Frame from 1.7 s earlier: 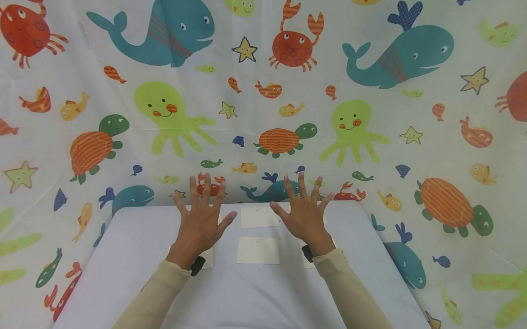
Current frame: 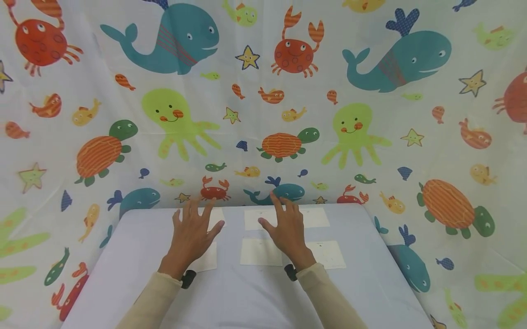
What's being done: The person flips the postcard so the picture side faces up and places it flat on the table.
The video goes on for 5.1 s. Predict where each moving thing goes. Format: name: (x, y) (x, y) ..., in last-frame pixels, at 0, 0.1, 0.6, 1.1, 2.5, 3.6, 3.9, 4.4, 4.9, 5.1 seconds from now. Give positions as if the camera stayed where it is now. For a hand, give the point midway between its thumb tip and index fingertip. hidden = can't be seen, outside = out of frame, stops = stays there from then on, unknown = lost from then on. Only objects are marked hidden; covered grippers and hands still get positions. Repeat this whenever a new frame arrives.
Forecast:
left hand: (212, 213) (211, 215) (200, 223) (189, 233) (170, 249) (168, 255) (169, 256) (171, 257) stops
right hand: (259, 206) (258, 208) (250, 213) (239, 218) (220, 233) (213, 245) (212, 248) (209, 250) stops

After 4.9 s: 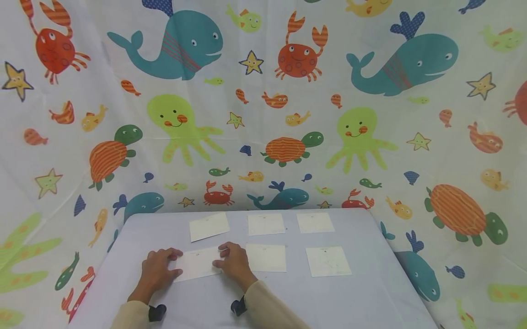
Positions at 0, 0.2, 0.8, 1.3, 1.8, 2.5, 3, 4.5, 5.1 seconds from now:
white postcard with black text: (198, 264) (197, 265) (197, 264) (197, 261) (197, 261) (196, 258) (195, 256) (198, 243) (199, 242)
left hand: (175, 265) (175, 265) (175, 265) (172, 264) (170, 262) (169, 256) (167, 254) (169, 248) (169, 243)
right hand: (210, 258) (210, 258) (210, 258) (212, 258) (214, 257) (215, 252) (213, 251) (215, 247) (216, 239)

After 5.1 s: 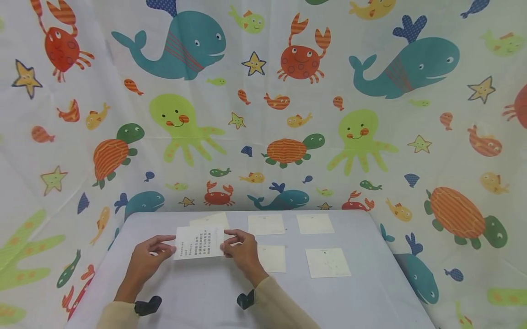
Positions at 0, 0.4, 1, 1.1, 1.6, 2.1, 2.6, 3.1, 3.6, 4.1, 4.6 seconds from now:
white postcard with black text: (199, 242) (198, 241) (199, 246) (199, 247) (199, 252) (198, 256) stops
left hand: (169, 244) (169, 244) (170, 249) (170, 250) (170, 256) (169, 258) (169, 260) (173, 258) (184, 255) (199, 254) (206, 254)
right hand: (217, 240) (215, 239) (215, 245) (215, 246) (215, 252) (215, 255) (216, 257) (218, 256) (220, 254) (230, 251) (239, 250)

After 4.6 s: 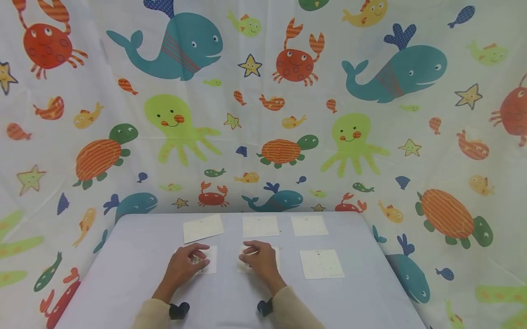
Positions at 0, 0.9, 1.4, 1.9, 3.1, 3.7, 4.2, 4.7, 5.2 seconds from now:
left hand: (202, 257) (216, 254) (221, 253) (225, 253) (235, 258) stops
right hand: (236, 252) (252, 252) (260, 253) (268, 253) (276, 259) (272, 260) (274, 257) (274, 256) (277, 254)

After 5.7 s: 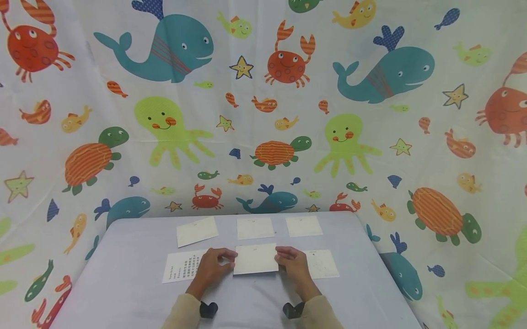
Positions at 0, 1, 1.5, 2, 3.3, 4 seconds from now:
left hand: (230, 262) (228, 257) (229, 257) (229, 255) (230, 251) (230, 258)

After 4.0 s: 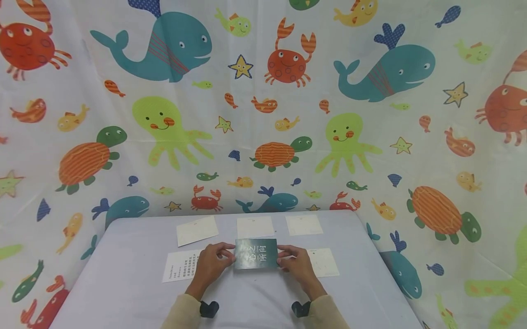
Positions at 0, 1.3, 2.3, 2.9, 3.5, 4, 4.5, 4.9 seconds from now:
left hand: (229, 254) (230, 259) (229, 258) (237, 257) (251, 256) (261, 257) (270, 257) (280, 258)
right hand: (273, 256) (272, 260) (274, 259) (279, 256) (287, 254) (297, 254) (305, 254) (313, 255)

